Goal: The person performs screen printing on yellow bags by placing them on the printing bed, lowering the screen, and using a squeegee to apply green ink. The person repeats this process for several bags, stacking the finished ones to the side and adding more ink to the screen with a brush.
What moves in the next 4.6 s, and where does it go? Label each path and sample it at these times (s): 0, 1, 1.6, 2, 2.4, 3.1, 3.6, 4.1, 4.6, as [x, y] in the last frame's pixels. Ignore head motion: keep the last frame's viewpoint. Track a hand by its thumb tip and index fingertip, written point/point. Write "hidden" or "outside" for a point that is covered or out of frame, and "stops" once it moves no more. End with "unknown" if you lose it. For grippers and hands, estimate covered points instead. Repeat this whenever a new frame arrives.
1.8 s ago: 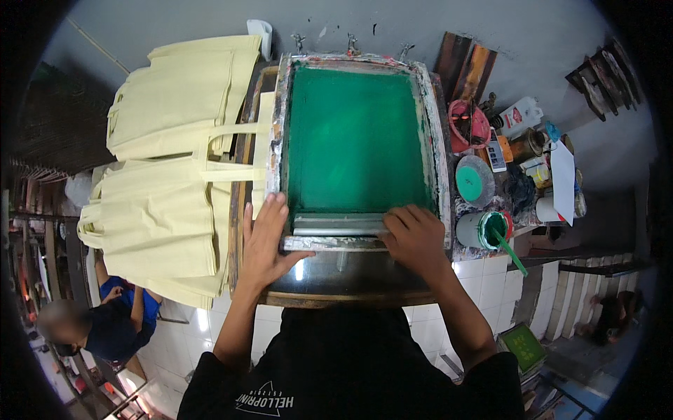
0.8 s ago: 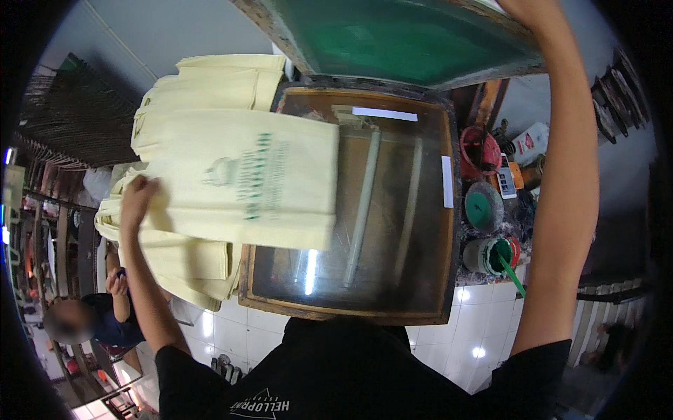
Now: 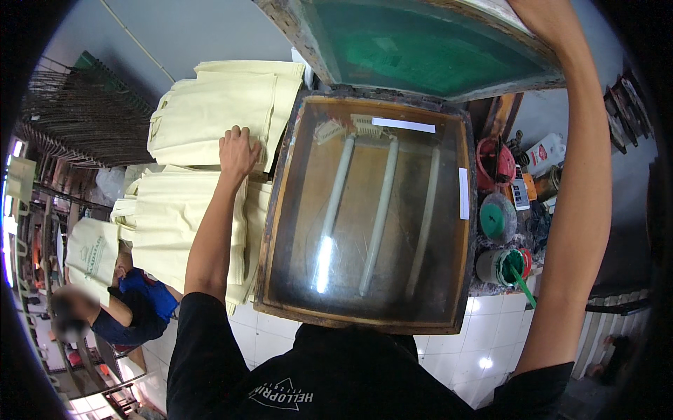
green-inked screen printing frame: [421, 47] [412, 42] [407, 44] [420, 50] [421, 53] [425, 55] [380, 160] [387, 179] [389, 182]
metal squeegee: hidden hidden hidden hidden hidden hidden [388, 141] [377, 235] [379, 164]
yellow tote bag: [216, 118] [220, 123] [282, 148] [368, 193] [369, 190] [371, 188] [297, 184] stops
left hand: [259, 143]/[246, 134] [250, 141]/[248, 136] [323, 214]/[328, 198] [455, 253]/[442, 217] [450, 182]/[432, 143] [456, 178]/[434, 138] [361, 234]/[379, 224] [362, 273]/[366, 284] [362, 277]/[366, 291]
right hand: outside outside outside outside outside outside [436, 174]/[444, 160] [408, 246]/[418, 241] [401, 172]/[415, 165]

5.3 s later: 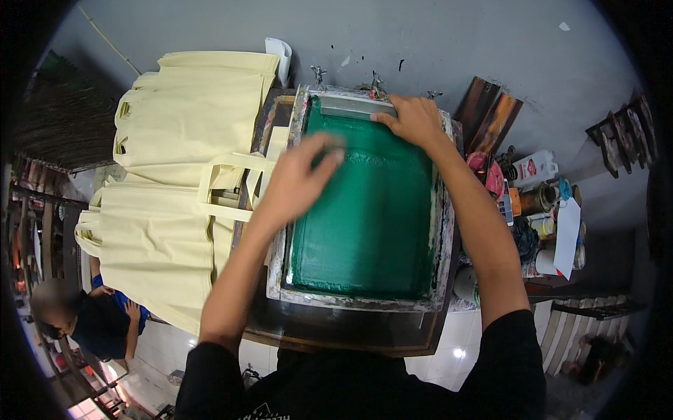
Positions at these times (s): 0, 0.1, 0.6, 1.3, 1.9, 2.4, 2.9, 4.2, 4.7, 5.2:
green-inked screen printing frame: [363, 199] [363, 199] [363, 199] [363, 199] [364, 140] [412, 56] [438, 61] [404, 53] [393, 54] [396, 60]
metal squeegee: [360, 107] [358, 112] [359, 163] [348, 281] [420, 110] hidden hidden hidden hidden hidden
yellow tote bag: [269, 163] [269, 163] [269, 163] [269, 163] [357, 229] [321, 211] [132, 230] [105, 358] hidden hidden
yellow tote bag: [189, 118] [189, 118] [189, 118] [189, 118] [189, 118] [189, 118] [189, 118] [343, 217] [352, 202] [353, 200]
left hand: [340, 155]/[340, 145] [340, 106]/[338, 91] [340, 163]/[332, 152] [320, 292]/[319, 265] [286, 214]/[252, 185] [216, 182]/[203, 163] [161, 171]/[152, 152] [428, 257]/[433, 223] [437, 198]/[422, 152] [442, 195]/[422, 149]
right hand: [375, 116]/[395, 108] [370, 122]/[392, 113] [370, 174]/[398, 165] [370, 288]/[385, 280] [518, 181]/[528, 167] outside outside outside outside outside

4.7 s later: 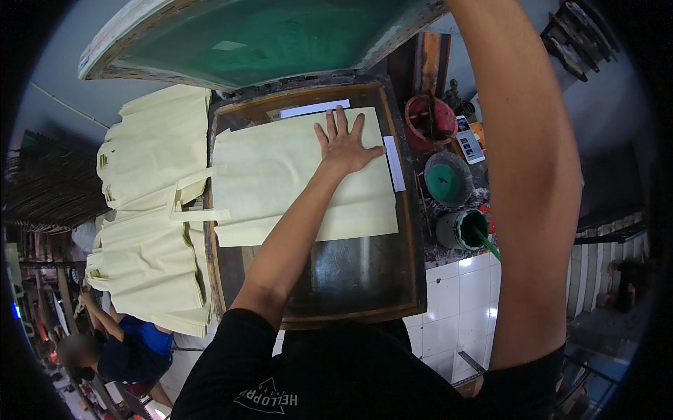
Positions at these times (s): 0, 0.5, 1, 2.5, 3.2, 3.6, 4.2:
green-inked screen printing frame: [268, 40] [268, 43] [298, 169] [295, 174] [295, 174] [295, 174] [258, 162]
metal squeegee: hidden hidden [282, 222] [289, 101] [292, 161] [303, 246] [256, 185]
yellow tote bag: [305, 181] [304, 178] [186, 208] stops
left hand: [384, 152]/[359, 115] [388, 147]/[358, 112] [295, 277]/[307, 274] [293, 238]/[301, 230] [267, 167]/[261, 159] [274, 253]/[269, 243] [213, 254]/[131, 218]
right hand: outside outside [323, 231]/[327, 217] [300, 107]/[325, 91] [306, 171]/[336, 153] [320, 248]/[343, 235] [335, 190]/[334, 167]

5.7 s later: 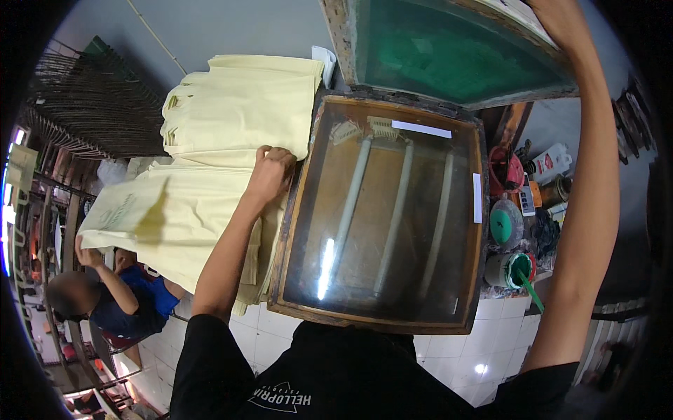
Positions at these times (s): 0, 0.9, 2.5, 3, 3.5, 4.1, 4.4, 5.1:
green-inked screen printing frame: [447, 52] [441, 50] [412, 55] [404, 158] [403, 184] stops
metal squeegee: hidden hidden hidden [428, 122] [399, 228] [400, 136] [404, 111] [401, 149]
yellow tote bag: [240, 115] [285, 129] [385, 188] [321, 178] stops
left hand: [288, 170]/[292, 157] [322, 170]/[322, 162] [470, 183]/[454, 146] [393, 222]/[400, 202] [376, 275]/[378, 284] [381, 282]/[385, 285] [379, 286]/[389, 289] [382, 144]/[376, 138]
right hand: outside outside outside [472, 164]/[480, 159] [430, 241]/[440, 240] [423, 146]/[430, 136] [421, 116]/[430, 113] [412, 161]/[435, 154]

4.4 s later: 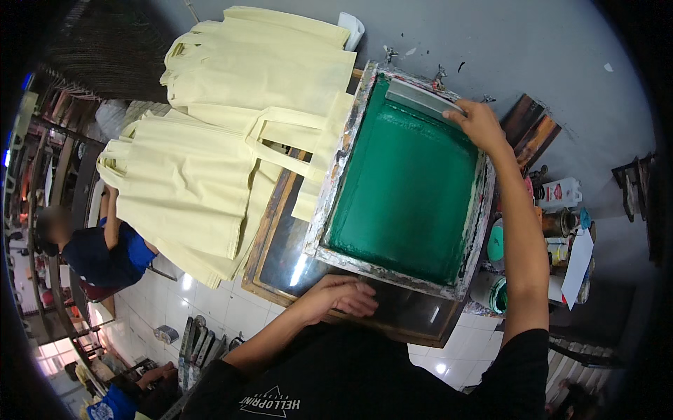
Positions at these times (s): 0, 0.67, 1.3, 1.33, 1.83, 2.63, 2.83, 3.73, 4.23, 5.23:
green-inked screen printing frame: [408, 184] [408, 184] [408, 184] [408, 184] [416, 148] [480, 36] [485, 38] [483, 42] [485, 42] [485, 49]
metal squeegee: [426, 102] [416, 142] [385, 251] [382, 251] [465, 148] hidden hidden hidden hidden hidden
yellow tote bag: [321, 160] [321, 160] [321, 160] [321, 160] [321, 160] [254, 152] [165, 170] [91, 233] stops
yellow tote bag: [263, 79] [263, 79] [263, 79] [263, 79] [263, 79] [263, 79] [263, 79] [271, 117] [215, 75] [395, 188]
left hand: [363, 285]/[372, 289] [397, 133]/[391, 124] [351, 262]/[354, 230] [348, 264]/[348, 226] [339, 206]/[288, 132] [160, 125]/[154, 133] [157, 113]/[139, 94] [308, 145]/[279, 136] [224, 94]/[214, 108] [466, 191]/[454, 146]
right hand: [444, 112]/[454, 110] [425, 157]/[449, 155] [401, 264]/[418, 262] [402, 266]/[417, 263] [519, 208]/[535, 200] outside/[579, 17] unknown

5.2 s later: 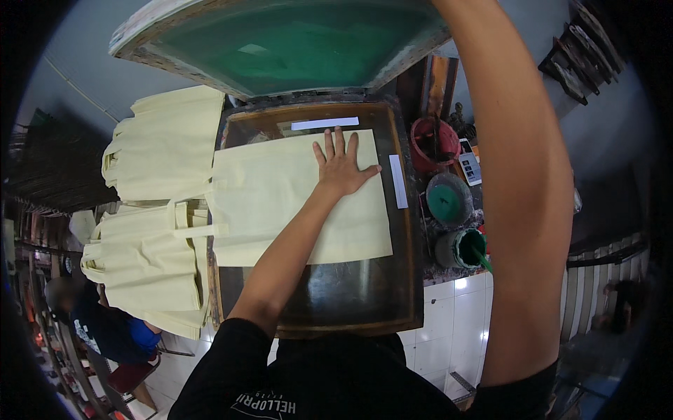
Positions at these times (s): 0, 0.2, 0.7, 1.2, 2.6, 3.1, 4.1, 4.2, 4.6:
green-inked screen printing frame: [289, 44] [289, 47] [290, 49] [270, 141] [316, 188] [311, 185] [311, 185] [311, 185] [296, 166]
metal squeegee: hidden hidden hidden [256, 77] [303, 162] [289, 114] [310, 262] [312, 262] [285, 211]
yellow tote bag: [302, 199] [308, 194] [310, 193] [225, 205] stops
left hand: [380, 170]/[352, 135] [387, 165]/[356, 131] [393, 162]/[360, 130] [272, 204]/[290, 180] [289, 285]/[306, 304] [267, 127]/[260, 116] [283, 273]/[276, 259] [286, 285]/[265, 252] [240, 267]/[155, 222]
right hand: outside outside outside [313, 100]/[342, 90] [331, 166]/[333, 158] [314, 118]/[337, 110] [333, 268]/[349, 260] [338, 271]/[348, 262] [351, 221]/[355, 199]

